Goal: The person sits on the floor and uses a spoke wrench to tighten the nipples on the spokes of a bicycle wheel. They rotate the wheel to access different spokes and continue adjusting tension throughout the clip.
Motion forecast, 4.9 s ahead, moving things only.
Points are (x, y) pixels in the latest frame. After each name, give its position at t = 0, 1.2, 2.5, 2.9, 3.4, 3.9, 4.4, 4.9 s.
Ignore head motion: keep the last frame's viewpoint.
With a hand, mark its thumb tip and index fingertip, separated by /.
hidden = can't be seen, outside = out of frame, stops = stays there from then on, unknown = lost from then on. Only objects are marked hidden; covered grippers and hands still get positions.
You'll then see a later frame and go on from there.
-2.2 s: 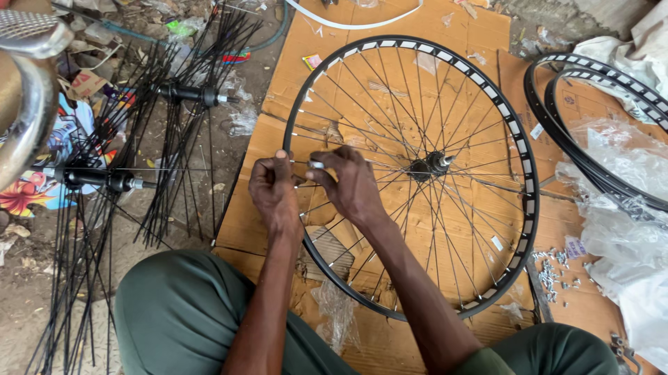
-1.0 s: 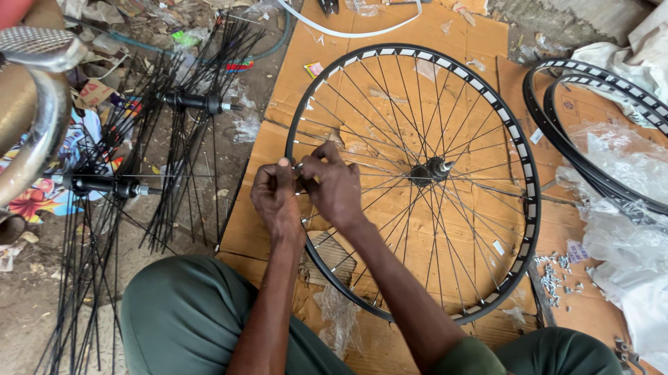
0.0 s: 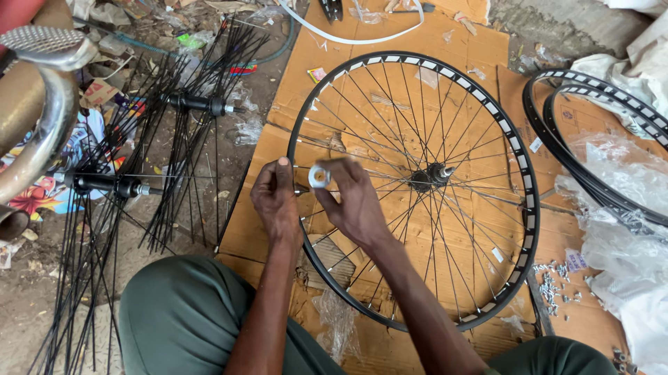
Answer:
round silver spoke wrench: (318, 176) (313, 172) (298, 181) (318, 192) (305, 195) (305, 195) (302, 185) (307, 168)
right hand: (318, 189)/(320, 169) (313, 176)/(314, 160) (304, 181)/(306, 179) (324, 203)/(317, 182) (308, 209)/(316, 198) (309, 184)/(321, 188) (306, 194)/(311, 186) (306, 162)/(316, 171)

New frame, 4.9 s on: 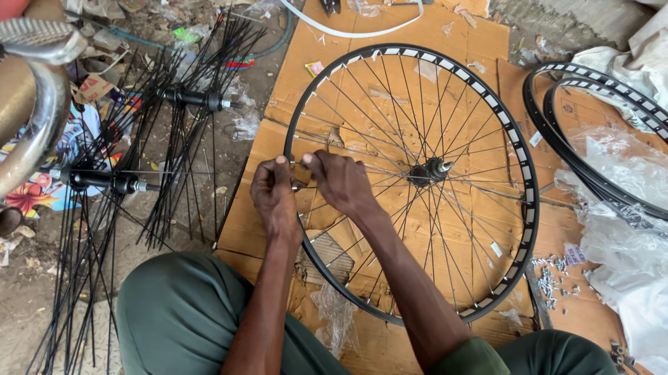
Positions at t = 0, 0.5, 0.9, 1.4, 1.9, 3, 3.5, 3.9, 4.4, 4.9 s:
round silver spoke wrench: (306, 164) (307, 164) (307, 161) (324, 157) (299, 184) (307, 211) (306, 156) (306, 144) (315, 168) (299, 170)
left hand: (282, 157)/(289, 168) (282, 156)/(289, 165) (282, 155)/(293, 164) (283, 156)/(292, 163) (281, 157)/(288, 162) (281, 157)/(290, 161) (282, 153)/(291, 151) (283, 158)/(292, 158) (279, 154)/(285, 177) (280, 159)/(286, 175)
right hand: (304, 157)/(315, 167) (305, 163)/(319, 146) (303, 179)/(310, 160) (321, 165)/(335, 155) (302, 182)/(314, 183) (305, 214)/(315, 212) (303, 159)/(314, 154) (302, 155)/(317, 139) (312, 181)/(315, 160) (298, 174)/(307, 175)

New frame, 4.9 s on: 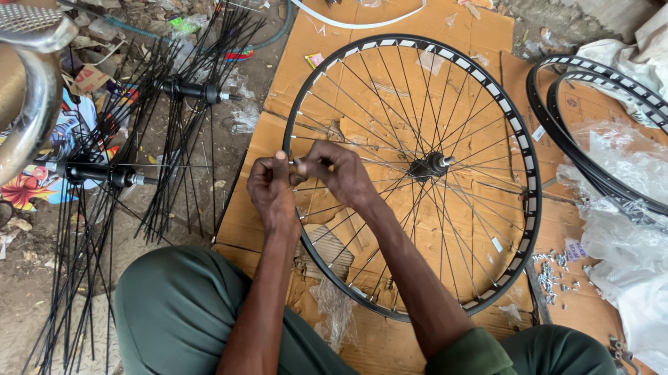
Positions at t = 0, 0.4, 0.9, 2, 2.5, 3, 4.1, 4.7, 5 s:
round silver spoke wrench: (299, 164) (323, 163) (300, 187) (299, 164) (324, 158) (305, 185) (305, 183) (363, 193) (481, 203)
left hand: (280, 153)/(286, 169) (282, 150)/(286, 167) (279, 148)/(284, 165) (281, 150)/(287, 170) (284, 148)/(288, 164) (282, 149)/(287, 167) (283, 152)/(288, 168) (311, 158)/(304, 153) (336, 175)/(319, 156)
right hand: (297, 168)/(307, 169) (320, 177)/(325, 156) (300, 191)/(313, 189) (301, 156)/(313, 163) (320, 170)/(327, 143) (303, 167)/(315, 171) (302, 199)/(316, 194) (357, 208)/(367, 195) (470, 213)/(475, 213)

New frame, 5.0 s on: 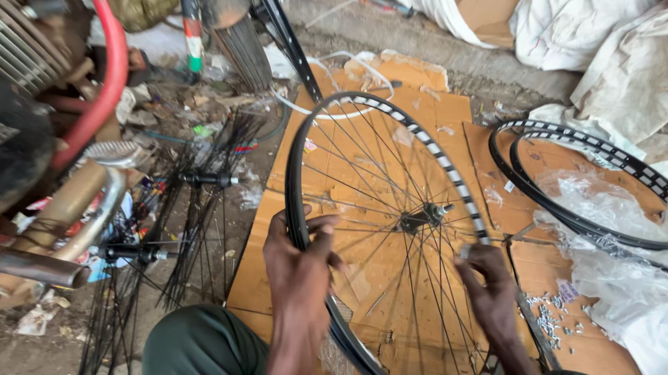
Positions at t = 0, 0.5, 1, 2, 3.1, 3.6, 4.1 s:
black spoked bicycle wheel: (402, 229) (238, 176) (164, 123) (181, 111) (225, 122) (267, 66) (277, 59)
black spoked bicycle wheel: (290, 44) (290, 44) (290, 44) outside (440, 273) (438, 278) (437, 282)
round silver spoke wrench: (464, 252) (455, 249) (396, 194) (423, 65) hidden hidden hidden
left hand: (327, 237)/(312, 223) (218, 292)/(116, 263) (140, 125)/(50, 89) (145, 125)/(88, 94) (245, 14)/outside (235, 42)/(215, 38) (253, 48)/(234, 26)
right hand: (457, 262)/(461, 261) (454, 254)/(449, 257) (385, 197)/(385, 195) (397, 77)/(418, 66) (551, 347)/(557, 353) unknown

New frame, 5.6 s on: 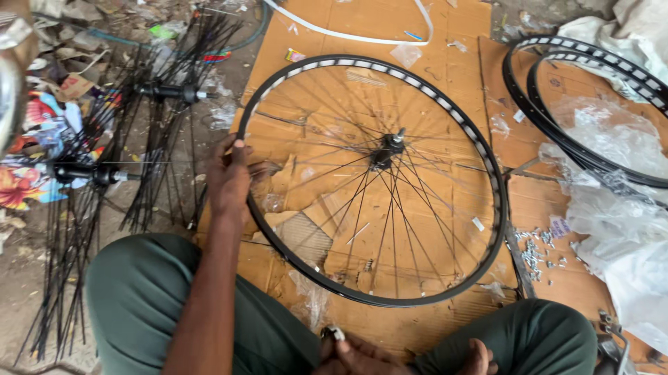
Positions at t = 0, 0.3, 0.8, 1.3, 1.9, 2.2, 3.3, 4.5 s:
round silver spoke wrench: (334, 333) (367, 196) (328, 177) (307, 146) (303, 136) (270, 139) (275, 141) (275, 142)
left hand: (239, 141)/(240, 137) (236, 140)/(242, 134) (237, 132)/(251, 138) (252, 130)/(253, 146) (253, 129)/(258, 149) (252, 131)/(258, 150) (251, 131)/(259, 146) (252, 131)/(257, 153)
right hand: (346, 318)/(334, 341) (352, 215)/(359, 213) (319, 189)/(325, 182) (307, 160)/(313, 136) (299, 152)/(300, 124) (275, 151)/(273, 126) (274, 153)/(279, 138) (271, 132)/(284, 138)

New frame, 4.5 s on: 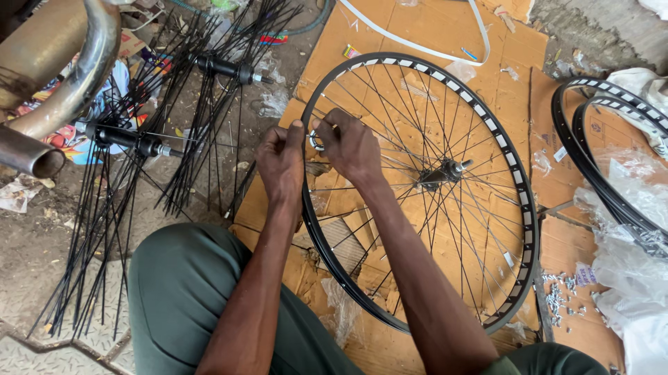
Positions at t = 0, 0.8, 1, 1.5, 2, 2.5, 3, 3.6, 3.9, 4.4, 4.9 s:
black spoked bicycle wheel: (425, 189) (423, 190) (422, 191) (429, 187) (436, 183) stops
round silver spoke wrench: (317, 140) (330, 137) (328, 159) (328, 152) (329, 145) (335, 141) (348, 145) (331, 143) stops
left hand: (297, 124)/(297, 147) (281, 121)/(293, 147) (282, 120)/(296, 147) (303, 118)/(305, 144) (310, 136)/(314, 139) (310, 140)/(312, 140) stops
right hand: (315, 129)/(327, 136) (327, 156)/(333, 129) (328, 175)/(324, 149) (328, 155)/(325, 145) (331, 151)/(340, 137) (336, 150)/(344, 143) (349, 160)/(354, 144) (327, 156)/(329, 133) (326, 160)/(333, 147) (327, 157)/(336, 137) (332, 150)/(332, 138)

